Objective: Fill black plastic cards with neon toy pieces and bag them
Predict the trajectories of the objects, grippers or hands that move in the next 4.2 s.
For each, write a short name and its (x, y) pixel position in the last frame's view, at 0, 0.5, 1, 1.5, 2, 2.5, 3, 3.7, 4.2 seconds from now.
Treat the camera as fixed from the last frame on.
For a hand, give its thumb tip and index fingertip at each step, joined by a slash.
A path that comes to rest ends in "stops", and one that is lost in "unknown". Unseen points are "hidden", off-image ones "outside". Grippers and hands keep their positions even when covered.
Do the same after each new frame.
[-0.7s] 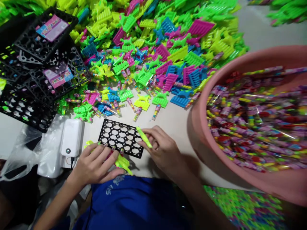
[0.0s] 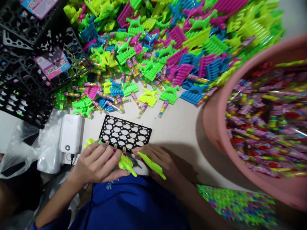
black perforated plastic card: (125, 135) (124, 135) (124, 136) (125, 135) (125, 135) (123, 136) (120, 140) (123, 139) (127, 135)
yellow horse toy with candy tube: (127, 164) (125, 163) (122, 163) (124, 162) (124, 164) (125, 165) (119, 167) (136, 173) (137, 171)
yellow horse toy with candy tube: (152, 165) (136, 167) (134, 167) (136, 167) (136, 168) (135, 170) (131, 174) (148, 183) (147, 180)
yellow horse toy with candy tube: (148, 98) (148, 98) (147, 104) (168, 163) (155, 170) (148, 175) (145, 180) (160, 192) (157, 188)
green horse toy with candy tube: (169, 95) (169, 95) (169, 95) (169, 95) (169, 95) (169, 95) (165, 101) (142, 135) (130, 138)
left hand: (128, 170)/(119, 152) (127, 169)/(118, 151) (123, 167)/(116, 152) (124, 171)/(117, 150) (126, 170)/(119, 151) (124, 173)/(121, 149) (74, 155)/(68, 140) (110, 145)/(113, 138) (111, 144)/(115, 138)
right hand: (143, 159)/(132, 156) (138, 160)/(125, 158) (149, 117)/(145, 115) (149, 159)/(146, 157) (151, 163)/(135, 157) (149, 168)/(130, 154) (157, 116)/(159, 112) (125, 136)/(122, 130) (126, 138)/(114, 137)

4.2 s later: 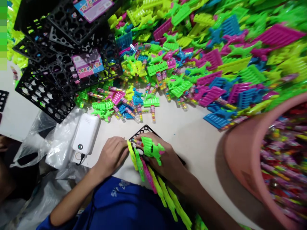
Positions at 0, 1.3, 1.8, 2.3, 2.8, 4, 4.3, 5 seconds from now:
black perforated plastic card: (150, 146) (157, 161) (159, 155) (157, 150) (156, 146) (161, 154) (159, 150) (161, 150)
yellow horse toy with candy tube: (169, 199) (171, 204) (174, 201) (176, 202) (173, 197) (172, 199) (172, 199) (174, 201)
yellow horse toy with candy tube: (181, 211) (188, 220) (191, 217) (192, 216) (186, 210) (190, 216) (191, 218) (191, 214)
green horse toy with candy tube: (153, 149) (136, 150) (137, 148) (138, 149) (142, 150) (134, 147) (135, 147) (140, 150)
blue horse toy with candy tube: (138, 100) (137, 96) (165, 131) (162, 153) (148, 157) (139, 155) (139, 155) (145, 157)
green horse toy with candy tube: (152, 101) (152, 101) (152, 101) (152, 101) (152, 101) (183, 142) (176, 159) (156, 172)
right hand: (145, 147)/(133, 144) (143, 113)/(140, 98) (152, 122)/(149, 120) (146, 149)/(143, 149) (146, 151)/(142, 154) (178, 138)/(177, 140) (160, 156)/(153, 156) (155, 158)/(147, 160)

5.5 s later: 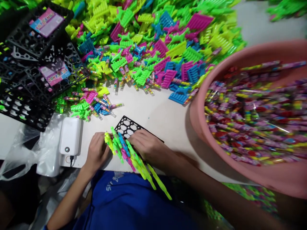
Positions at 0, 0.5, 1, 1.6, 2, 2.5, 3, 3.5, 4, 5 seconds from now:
black perforated plastic card: (134, 137) (134, 138) (139, 145) (127, 138) (126, 133) (124, 131) (124, 132) (125, 135) (120, 133) (120, 132)
yellow horse toy with candy tube: (139, 167) (136, 167) (138, 178) (123, 166) (122, 161) hidden hidden hidden hidden hidden
yellow horse toy with candy tube: (149, 177) (147, 176) (150, 185) (133, 170) (133, 168) (133, 165) hidden hidden hidden hidden
yellow horse toy with candy tube: (161, 184) (160, 184) (167, 195) (148, 178) (147, 175) (144, 173) (146, 178) (143, 180) (136, 174) (135, 172)
blue horse toy with candy tube: (124, 145) (122, 145) (118, 148) (102, 134) (105, 134) (107, 132) (106, 136) (104, 137) (97, 134) (98, 135)
green horse toy with candy tube: (134, 154) (130, 152) (132, 164) hidden hidden hidden hidden hidden hidden hidden
green horse toy with candy tube: (142, 76) (142, 76) (142, 76) (142, 110) (141, 143) (136, 154) (129, 159) hidden hidden hidden
blue horse toy with candy tube: (101, 109) (101, 109) (101, 109) (101, 109) (101, 109) (101, 109) (101, 109) (101, 109) (159, 123) (147, 147)
left hand: (109, 144)/(113, 139) (108, 145)/(114, 139) (115, 173)/(128, 159) (116, 164)/(123, 142) (124, 171)/(123, 139) (127, 164)/(128, 134) (140, 178)/(140, 150) (131, 174)/(131, 158) (121, 167)/(125, 154) (125, 168)/(129, 145)
right hand: (130, 143)/(129, 147) (131, 143)/(126, 146) (146, 110)/(135, 106) (143, 115)/(141, 106) (130, 143)/(125, 143) (131, 150)/(125, 149) (128, 149)/(124, 151) (123, 109)/(108, 99) (145, 133)/(139, 124) (134, 150)/(127, 147)

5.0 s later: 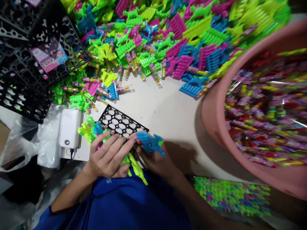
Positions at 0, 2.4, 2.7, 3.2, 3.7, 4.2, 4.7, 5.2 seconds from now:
black perforated plastic card: (122, 127) (125, 128) (124, 127) (126, 123) (126, 123) (123, 125) (119, 133) (122, 137)
yellow horse toy with candy tube: (138, 170) (140, 172) (141, 172) (141, 168) (141, 169) (137, 176) (132, 185) (139, 195)
blue horse toy with candy tube: (98, 129) (94, 128) (96, 126) (98, 123) (100, 125) (98, 127) (91, 135) (102, 139)
blue horse toy with candy tube: (151, 143) (142, 162) (140, 159) (139, 151) (137, 151) (133, 160) (126, 174) (134, 184)
pink horse toy with candy tube: (180, 67) (170, 75) (159, 109) (155, 147) (154, 161) (137, 164) (138, 176) (146, 185)
blue horse toy without candy tube: (192, 88) hidden (193, 107) (185, 113) stops
blue horse toy with candy tube: (112, 91) (112, 91) (112, 91) (112, 91) (112, 91) (112, 91) (112, 91) (148, 126)
left hand: (127, 166)/(132, 141) (117, 160)/(130, 143) (121, 160)/(131, 142) (124, 158)/(131, 141) (127, 160)/(133, 144) (121, 158)/(129, 146) (114, 165)/(123, 154) (127, 180)/(134, 163)
right hand: (136, 145)/(129, 142) (172, 87)/(170, 75) (161, 107)/(159, 104) (139, 143)/(134, 139) (147, 154)/(136, 148) (134, 154)/(126, 148) (128, 100)/(114, 84) (128, 125)/(127, 124)

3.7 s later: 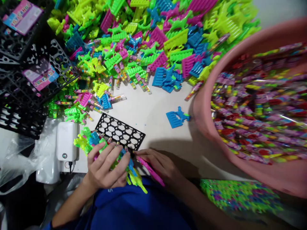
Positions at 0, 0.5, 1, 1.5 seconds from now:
black perforated plastic card: (120, 134) (118, 136) (114, 145) (118, 149)
yellow horse toy with candy tube: (138, 182) (134, 190) (131, 200) (138, 210)
blue horse toy with candy tube: (94, 139) (93, 140) (87, 150) (98, 153)
blue horse toy with candy tube: (130, 165) (127, 173) (122, 181) (133, 194)
pink horse toy with candy tube: (151, 171) (135, 177) (134, 208) (140, 212)
blue horse toy with candy tube: (105, 102) (105, 102) (105, 102) (142, 137)
left hand: (123, 174)/(129, 155) (118, 172)/(126, 157) (112, 179)/(120, 167) (125, 194)/(132, 175)
right hand: (144, 163)/(134, 158) (133, 164)/(124, 158) (121, 110)/(106, 96) (123, 136)/(122, 135)

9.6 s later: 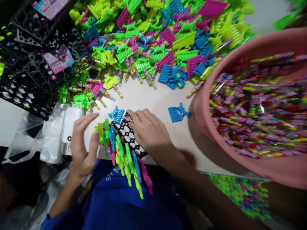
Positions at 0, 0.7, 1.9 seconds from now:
yellow horse toy with candy tube: (139, 186) (134, 180) (137, 194)
pink horse toy with candy tube: (147, 177) (142, 172) (145, 184)
blue horse toy with candy tube: (118, 116) (137, 123) (117, 128)
left hand: (99, 135)/(96, 117) (112, 132)/(113, 121) (111, 128)/(114, 118)
right hand: (133, 123)/(126, 114) (119, 123)/(118, 121) (109, 90)/(101, 82)

